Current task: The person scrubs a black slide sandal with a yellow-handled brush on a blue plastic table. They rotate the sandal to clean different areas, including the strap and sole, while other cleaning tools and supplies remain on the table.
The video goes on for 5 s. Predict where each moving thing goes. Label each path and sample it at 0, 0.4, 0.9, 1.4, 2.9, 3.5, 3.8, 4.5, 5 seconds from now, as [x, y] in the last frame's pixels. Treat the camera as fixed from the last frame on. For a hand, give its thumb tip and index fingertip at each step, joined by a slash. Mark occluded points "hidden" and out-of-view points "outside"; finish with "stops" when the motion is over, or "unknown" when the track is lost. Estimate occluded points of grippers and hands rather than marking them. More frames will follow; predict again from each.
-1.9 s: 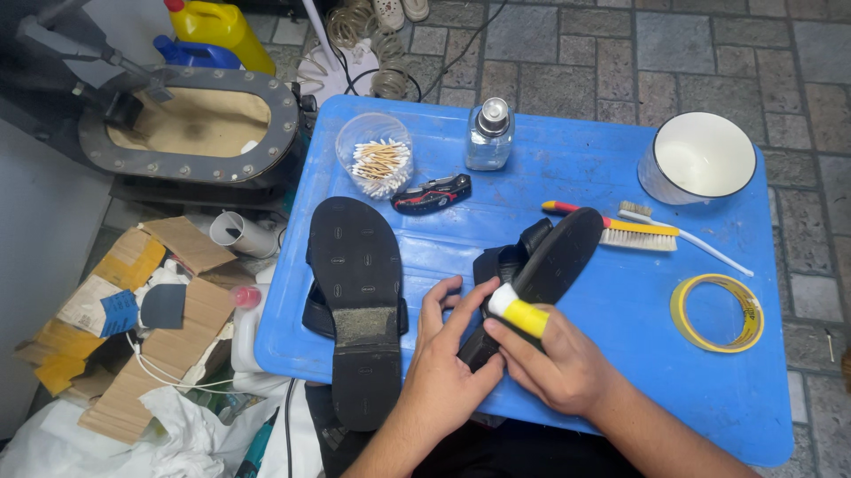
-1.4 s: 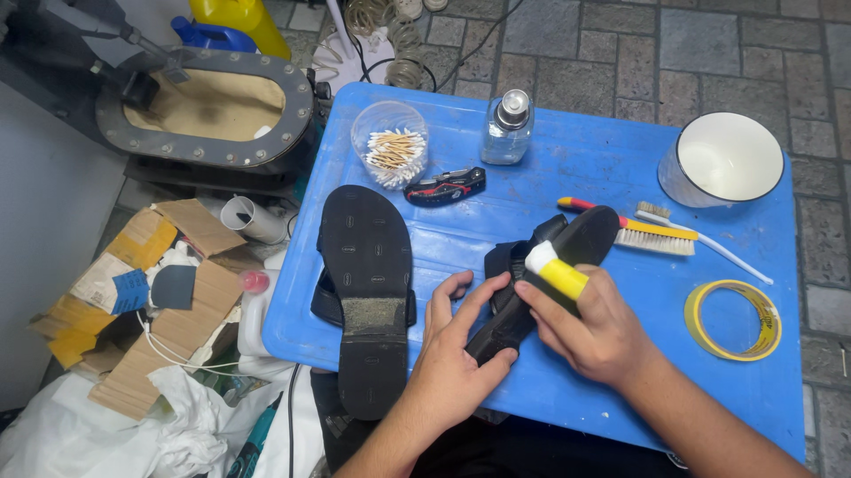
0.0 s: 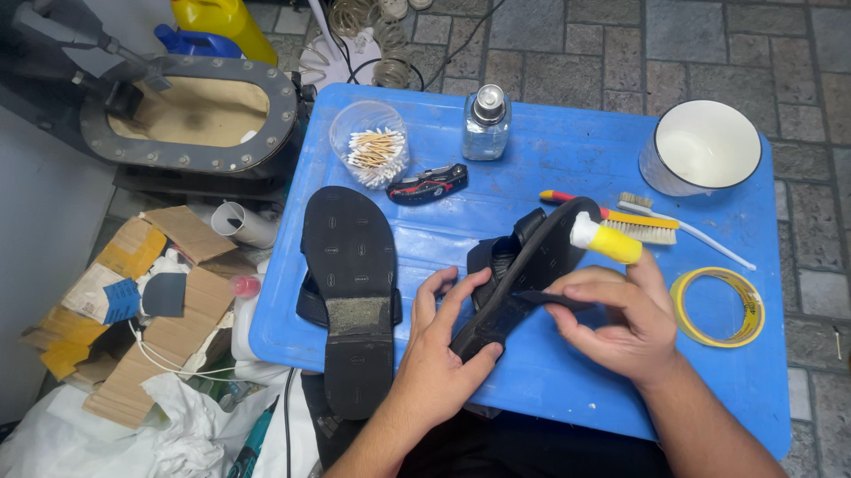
dark gray sandpaper piece: [551, 299] [534, 292] [531, 285] [516, 302] [515, 310] [538, 293] [530, 307] [523, 343] [548, 315]
left hand: [499, 354]/[486, 275] [498, 353]/[485, 275] [498, 353]/[485, 275] [497, 349]/[482, 271] [499, 355]/[485, 274] [498, 354]/[491, 277] [502, 356]/[497, 281] [509, 360]/[508, 289] [507, 363]/[504, 288]
right hand: [554, 307]/[574, 289] [513, 323]/[514, 285] [514, 319]/[511, 282] [522, 327]/[496, 300] [514, 324]/[492, 301] [521, 313]/[506, 287] [518, 332]/[508, 307] [511, 361]/[506, 327] [534, 338]/[522, 314]

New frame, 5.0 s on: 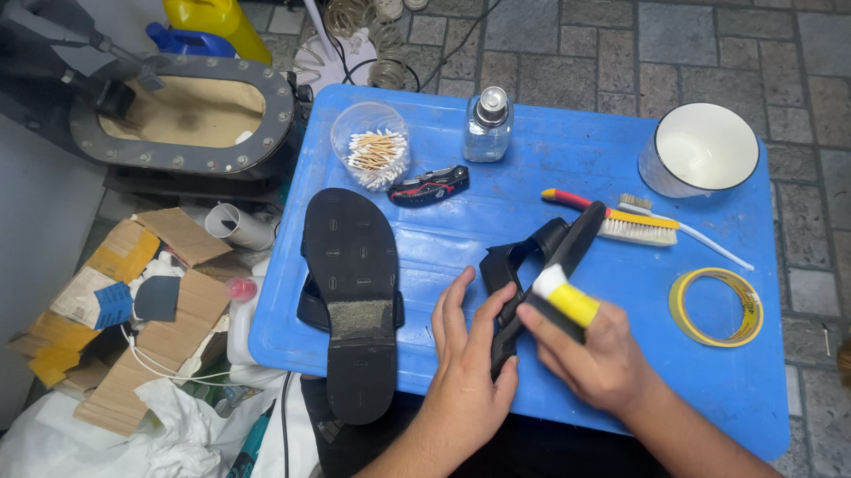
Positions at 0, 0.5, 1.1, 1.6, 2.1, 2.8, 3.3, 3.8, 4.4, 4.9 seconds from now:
black slide sandal: [541, 276] [540, 273] [538, 287] [545, 285] [543, 296] stops
dark gray sandpaper piece: [553, 316] [529, 339] [624, 268] [618, 269] [648, 286] [619, 284] [568, 317] [622, 276] [604, 285] [570, 310]
left hand: [512, 365]/[510, 290] [508, 366]/[507, 285] [491, 363]/[504, 285] [496, 361]/[504, 285] [490, 366]/[500, 313] [513, 346]/[503, 311] [511, 343]/[504, 307] stops
right hand: [538, 339]/[527, 315] [528, 340]/[518, 316] [596, 289]/[598, 267] [595, 289]/[595, 264] [620, 304]/[630, 276] [588, 300]/[591, 274] [554, 325]/[553, 296] [585, 297]/[589, 270] [570, 304]/[572, 277] [550, 325]/[550, 299]

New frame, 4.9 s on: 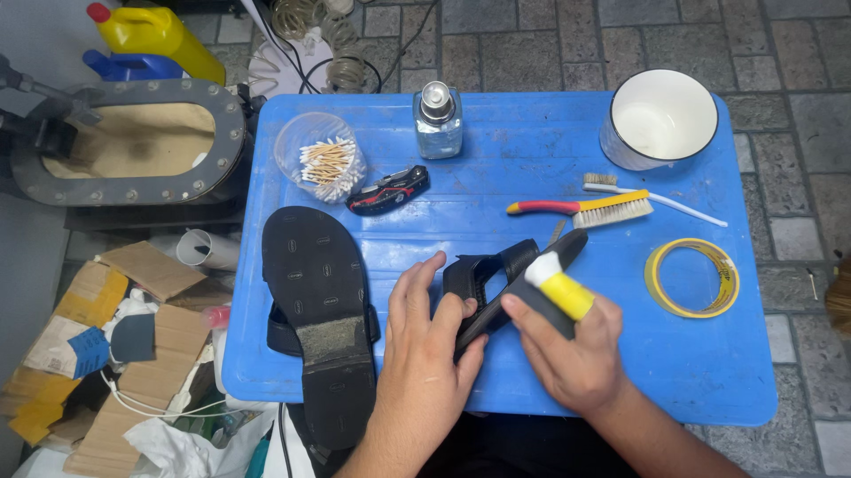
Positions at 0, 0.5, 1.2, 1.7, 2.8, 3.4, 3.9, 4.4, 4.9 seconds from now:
dark gray sandpaper piece: [539, 304] [539, 313] [557, 283] [532, 314] [547, 300] [585, 274] [559, 294] [569, 275] [624, 285]
right hand: [523, 321]/[516, 296] [521, 320]/[517, 294] [534, 313]/[526, 285] [522, 321]/[514, 297] [534, 326]/[514, 305] [560, 294]/[542, 273] [553, 300]/[531, 276] [558, 296]/[529, 274] [624, 280]/[636, 268]

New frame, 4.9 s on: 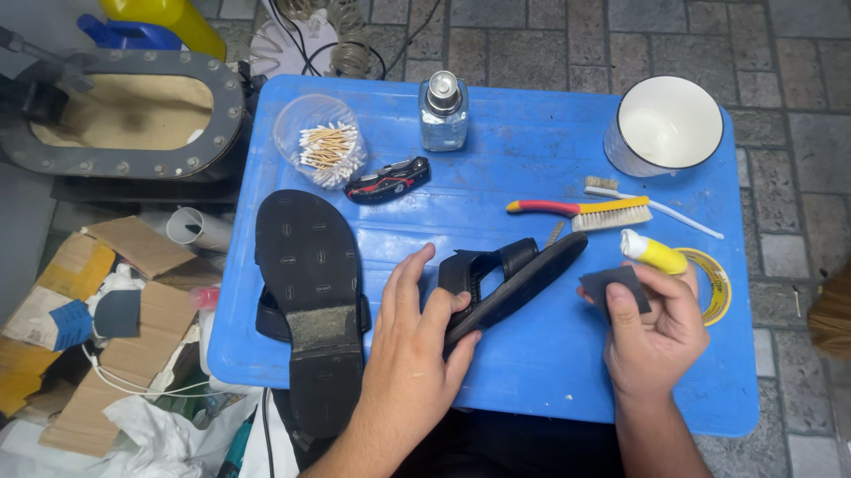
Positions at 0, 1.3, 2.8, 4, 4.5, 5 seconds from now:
dark gray sandpaper piece: [614, 288] [510, 320] [514, 301] [475, 324] [509, 297] [489, 307]
right hand: [614, 282]/[627, 271] [503, 335]/[491, 311] [507, 310]/[516, 300] [491, 329]/[496, 312] [500, 310]/[512, 298] [494, 315]/[506, 304]

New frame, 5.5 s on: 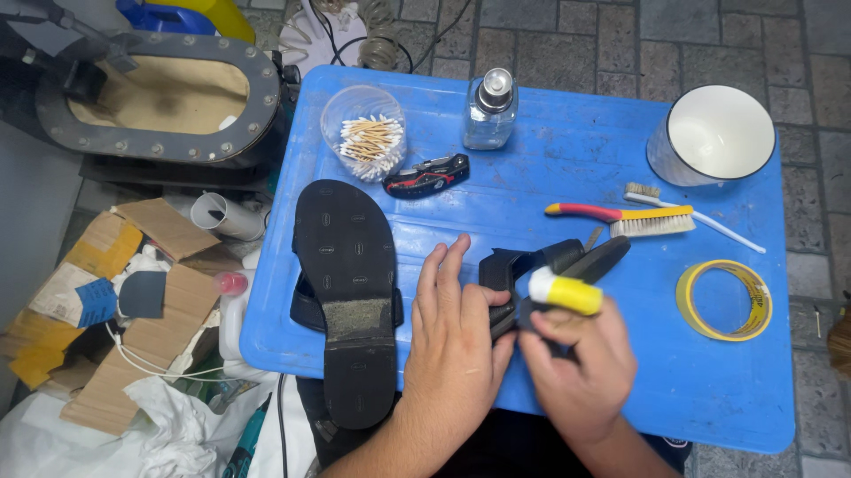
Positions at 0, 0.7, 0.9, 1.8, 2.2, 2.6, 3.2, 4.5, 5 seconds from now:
black slide sandal: [541, 283] [541, 284] [542, 283] [548, 282] [548, 285] [548, 288] [549, 288] [555, 297] [549, 295]
dark gray sandpaper piece: [527, 316] [521, 319] [533, 313] [522, 311] [547, 307] [531, 316] [540, 311] [564, 336] [538, 355]
left hand: [511, 336]/[494, 292] [512, 338]/[492, 295] [512, 338]/[492, 295] [512, 338]/[497, 295] [511, 340]/[494, 297] [515, 338]/[498, 299] [515, 342]/[500, 301] [532, 359]/[524, 324] [513, 349]/[512, 337]
right hand: [535, 314]/[553, 310] [527, 321]/[543, 320] [532, 317]/[551, 316] [523, 326]/[545, 320] [535, 309]/[554, 317] [532, 314]/[552, 320] [541, 315]/[563, 321] [564, 340]/[591, 331] [557, 356]/[559, 338]

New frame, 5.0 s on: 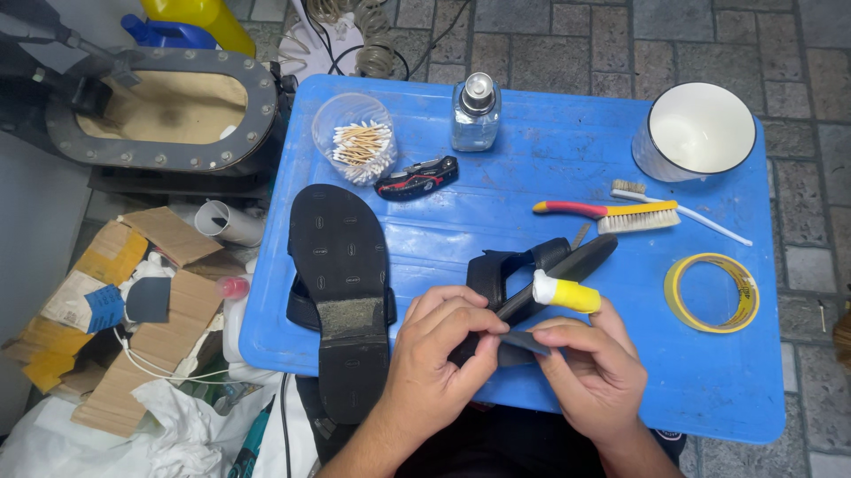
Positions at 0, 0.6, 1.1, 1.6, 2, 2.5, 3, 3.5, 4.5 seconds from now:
black slide sandal: [531, 288] [532, 288] [533, 287] [534, 289] [533, 288] [537, 291] [552, 289] [555, 290] [552, 281]
dark gray sandpaper piece: [523, 347] [537, 340] [532, 346] [522, 349] [529, 357] [573, 318] [573, 293] [586, 298] [572, 289]
left hand: [498, 341]/[496, 329] [512, 368]/[510, 347] [520, 359]/[516, 341] [521, 363]/[508, 355] [511, 359]/[505, 345] [505, 349]/[513, 289] [534, 352]/[536, 296] [528, 347]/[532, 299] [525, 339]/[527, 289]
right hand: [543, 349]/[544, 330] [544, 353]/[580, 320] [538, 357]/[564, 324] [536, 354]/[563, 326] [521, 368]/[540, 338] [577, 327]/[610, 292] [564, 309]/[586, 296] [561, 309]/[577, 300] [539, 309]/[552, 298]

